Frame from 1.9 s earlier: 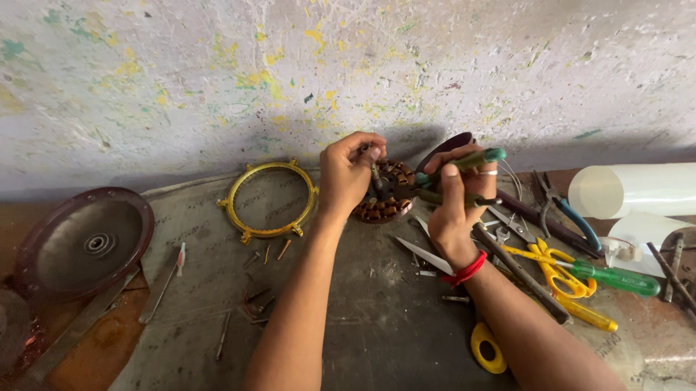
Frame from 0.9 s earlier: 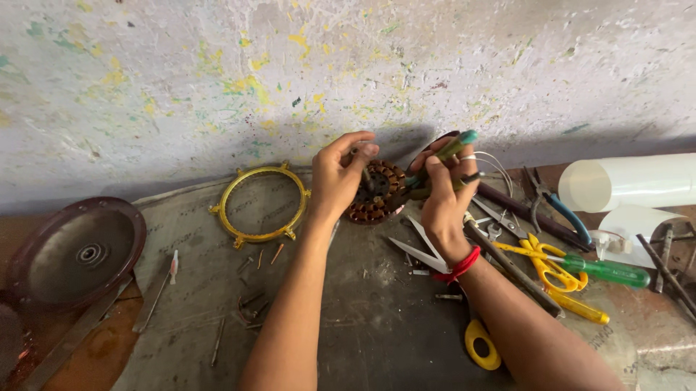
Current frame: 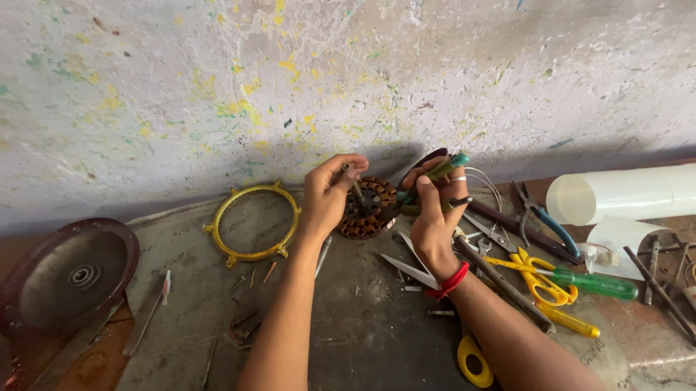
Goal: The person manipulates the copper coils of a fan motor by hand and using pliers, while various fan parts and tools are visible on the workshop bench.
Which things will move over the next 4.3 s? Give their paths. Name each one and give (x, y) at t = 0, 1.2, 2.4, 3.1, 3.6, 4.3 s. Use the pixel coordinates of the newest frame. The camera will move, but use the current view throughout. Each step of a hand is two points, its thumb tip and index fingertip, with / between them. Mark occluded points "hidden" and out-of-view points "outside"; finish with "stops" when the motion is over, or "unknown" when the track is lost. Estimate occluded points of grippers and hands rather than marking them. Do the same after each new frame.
left hand: (357, 168)/(365, 160) (359, 168)/(353, 159) (370, 202)/(369, 202) (373, 200)/(371, 199) (372, 203)/(374, 199) (375, 229)/(378, 217)
right hand: (423, 180)/(426, 168) (426, 177)/(430, 166) (450, 165)/(452, 139) (436, 172)/(453, 141) (439, 165)/(447, 153) (455, 176)/(455, 166)

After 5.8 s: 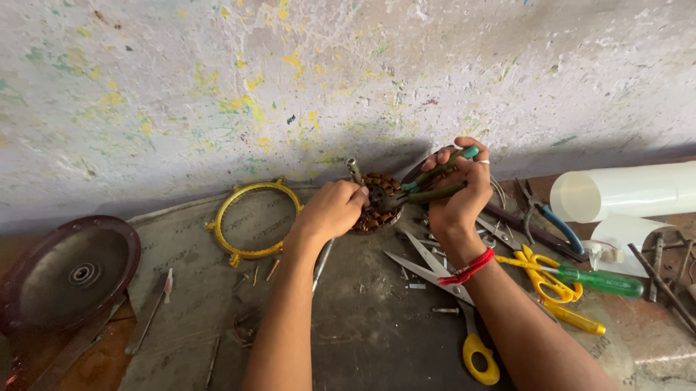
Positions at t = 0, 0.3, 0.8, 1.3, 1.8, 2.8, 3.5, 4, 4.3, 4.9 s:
green-handled pliers: (426, 186) (427, 188) (430, 189) (431, 185) (424, 185) (416, 184) (420, 188) (422, 201) (421, 200) (424, 190)
left hand: (367, 189)/(362, 201) (362, 219)/(374, 206) (373, 209)/(371, 206) (372, 214)/(374, 212) (377, 214)/(371, 214) (373, 209)/(365, 221) (372, 212)/(367, 224) (377, 218)/(369, 228) (375, 220)/(367, 229) (373, 215)/(368, 221)
right hand: (461, 164)/(461, 143) (466, 164)/(466, 154) (471, 170)/(474, 151) (466, 158)/(482, 118) (438, 159)/(447, 121) (442, 171)/(434, 125) (438, 160)/(437, 136) (445, 162)/(454, 165) (439, 166)/(450, 168) (445, 178)/(463, 130)

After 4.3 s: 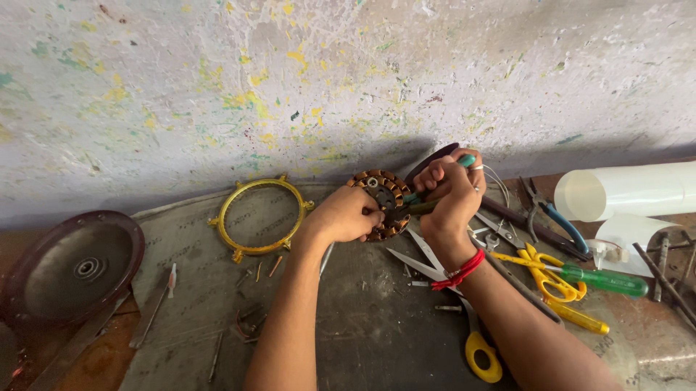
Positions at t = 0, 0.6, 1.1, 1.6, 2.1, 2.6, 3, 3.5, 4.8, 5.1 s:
left hand: (379, 217)/(372, 226) (377, 212)/(372, 218) (380, 206)/(376, 215) (378, 200)/(372, 217) (378, 201)/(373, 219) (380, 218)/(375, 227) (376, 212)/(374, 215) (372, 199)/(374, 196) (373, 204)/(374, 209) (385, 219)/(389, 220)
right hand: (445, 163)/(456, 165) (451, 175)/(469, 127) (455, 178)/(476, 141) (458, 177)/(478, 143) (451, 176)/(458, 139) (441, 189)/(452, 164) (466, 181)/(474, 170) (458, 179)/(468, 158) (444, 178)/(457, 137) (457, 165)/(465, 158)

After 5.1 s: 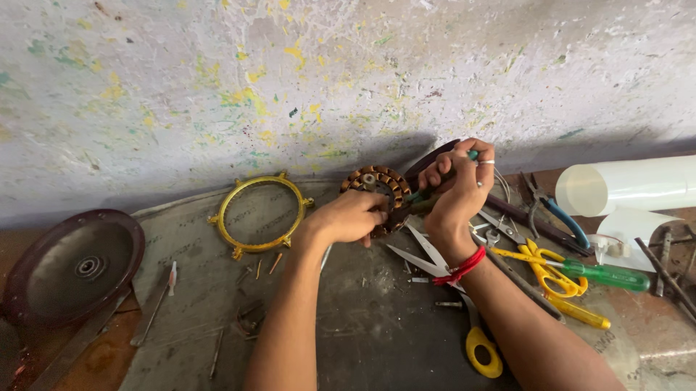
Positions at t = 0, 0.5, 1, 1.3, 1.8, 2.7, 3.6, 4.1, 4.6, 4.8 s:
green-handled pliers: (428, 195) (435, 181) (432, 175) (432, 177) (438, 176) (442, 187) (436, 181) stops
left hand: (384, 216)/(388, 217) (377, 198)/(377, 196) (378, 214)/(369, 203) (379, 204)/(372, 194) (385, 190)/(371, 177) (393, 209)/(386, 189) (370, 201)/(375, 184) (375, 201)/(375, 178) stops
right hand: (456, 160)/(463, 153) (474, 166)/(483, 123) (475, 161)/(479, 115) (483, 157)/(476, 114) (483, 161)/(488, 118) (484, 160)/(475, 155) (479, 164)/(482, 129) (479, 161)/(478, 131) stops

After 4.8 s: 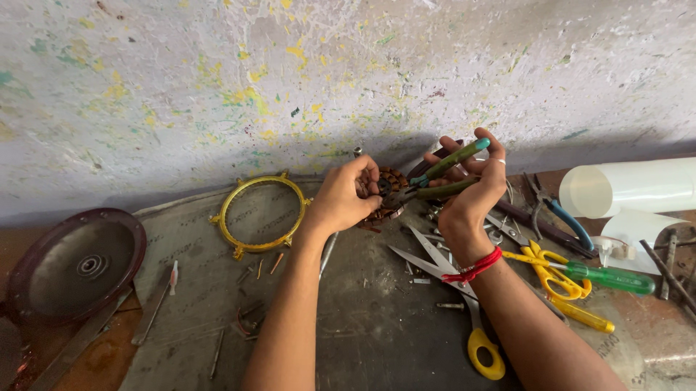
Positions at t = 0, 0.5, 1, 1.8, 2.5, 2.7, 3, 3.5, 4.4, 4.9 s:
left hand: (380, 200)/(375, 182) (382, 204)/(377, 187) (387, 212)/(385, 198) (378, 190)/(372, 179) (374, 198)/(379, 188) (375, 200)/(381, 188) (372, 199)/(369, 185) (374, 199)/(370, 186) (371, 204)/(370, 191) (374, 197)/(370, 189)
right hand: (483, 158)/(480, 130) (487, 155)/(471, 133) (470, 168)/(470, 155) (482, 165)/(480, 137) (477, 159)/(470, 128) (480, 160)/(470, 128) (481, 159)/(469, 130) (470, 163)/(461, 145) (463, 171)/(458, 148) (468, 169)/(472, 130)

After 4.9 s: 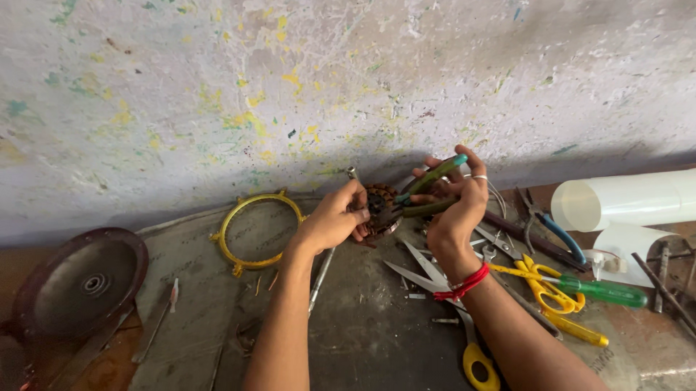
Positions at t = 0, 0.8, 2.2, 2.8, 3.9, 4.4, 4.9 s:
green-handled pliers: (422, 197) (418, 200) (425, 207) (419, 201) (425, 211) (421, 213) (429, 209)
left hand: (369, 213)/(365, 205) (363, 220)/(362, 216) (374, 226)/(369, 220) (372, 230)/(373, 228) (372, 229)/(377, 230) (354, 226)/(363, 224) (291, 197)/(283, 230)
right hand: (457, 185)/(460, 148) (454, 185)/(452, 154) (462, 182)/(455, 168) (439, 192)/(446, 155) (447, 200)/(462, 178) (442, 207)/(454, 179) (455, 198)/(473, 168)

